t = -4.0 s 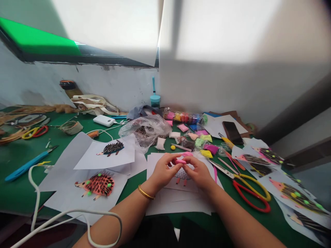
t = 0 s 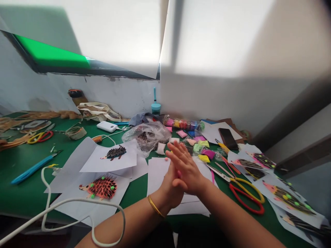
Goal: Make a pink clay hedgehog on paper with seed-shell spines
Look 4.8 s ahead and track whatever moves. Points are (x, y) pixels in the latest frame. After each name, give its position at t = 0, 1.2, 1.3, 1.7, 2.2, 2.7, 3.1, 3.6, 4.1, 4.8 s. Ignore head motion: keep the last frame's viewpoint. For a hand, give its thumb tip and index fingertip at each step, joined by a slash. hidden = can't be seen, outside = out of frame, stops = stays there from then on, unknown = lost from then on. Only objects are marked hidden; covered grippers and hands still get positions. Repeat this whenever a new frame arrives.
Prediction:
piece of pink clay: (179, 173) (177, 161) (177, 160) (178, 161) (179, 163) stops
left hand: (173, 156)/(185, 149) (178, 160)/(178, 159) (179, 162)/(179, 158) (177, 159)/(179, 159) (180, 162)/(181, 161) (180, 162)/(180, 161) (180, 163)/(180, 157) (178, 161)/(179, 159) (179, 162)/(178, 162) (181, 163)/(181, 162)
right hand: (174, 187)/(166, 154) (177, 166)/(175, 157) (178, 164)/(175, 159) (178, 166)/(178, 154) (177, 166)/(174, 163) (178, 165)/(175, 164) (178, 165)/(175, 167) (178, 165)/(176, 163) (178, 165)/(176, 164) (177, 167)/(174, 167)

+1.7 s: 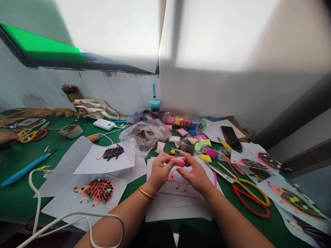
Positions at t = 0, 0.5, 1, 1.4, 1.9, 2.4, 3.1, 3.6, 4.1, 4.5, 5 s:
right hand: (178, 168)/(178, 154) (177, 168)/(174, 164) (178, 167)/(174, 166) (178, 166)/(175, 168) (178, 166)/(176, 164) (178, 166)/(176, 165) (177, 169)/(173, 168) (177, 168)/(174, 166) (178, 166)/(176, 165) (178, 166)/(178, 168) (179, 168)/(174, 164)

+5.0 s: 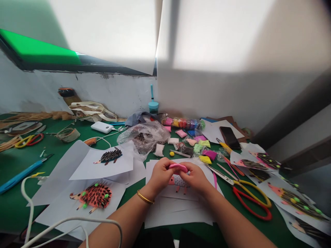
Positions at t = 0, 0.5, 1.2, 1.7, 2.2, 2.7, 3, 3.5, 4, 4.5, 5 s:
left hand: (178, 167)/(178, 168) (175, 162)/(177, 163) (178, 165)/(178, 163) (176, 164)/(178, 161) (177, 164)/(177, 164) (176, 163)/(176, 166) (176, 163)/(176, 161) (177, 164)/(176, 165) (176, 163)/(178, 163) (177, 164)/(176, 158) (175, 162)/(176, 164)
right hand: (178, 171)/(173, 167) (179, 168)/(176, 165) (178, 169)/(175, 171) (179, 172)/(177, 175) (179, 170)/(177, 169) (178, 170)/(177, 169) (180, 170)/(179, 173) (177, 172)/(176, 169) (179, 170)/(175, 167) (180, 166)/(178, 164) (180, 168)/(177, 166)

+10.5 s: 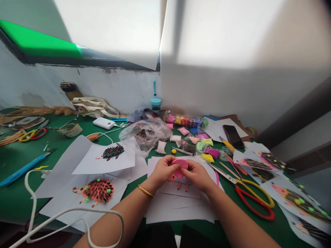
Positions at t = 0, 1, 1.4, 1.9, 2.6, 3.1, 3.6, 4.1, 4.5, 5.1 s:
left hand: (182, 164)/(179, 163) (180, 162)/(181, 158) (179, 162)/(181, 157) (179, 162)/(179, 159) (182, 165)/(180, 166) (181, 162)/(180, 163) (181, 163)/(181, 165) (177, 161)/(180, 157) (180, 163)/(183, 157) (180, 164)/(184, 159)

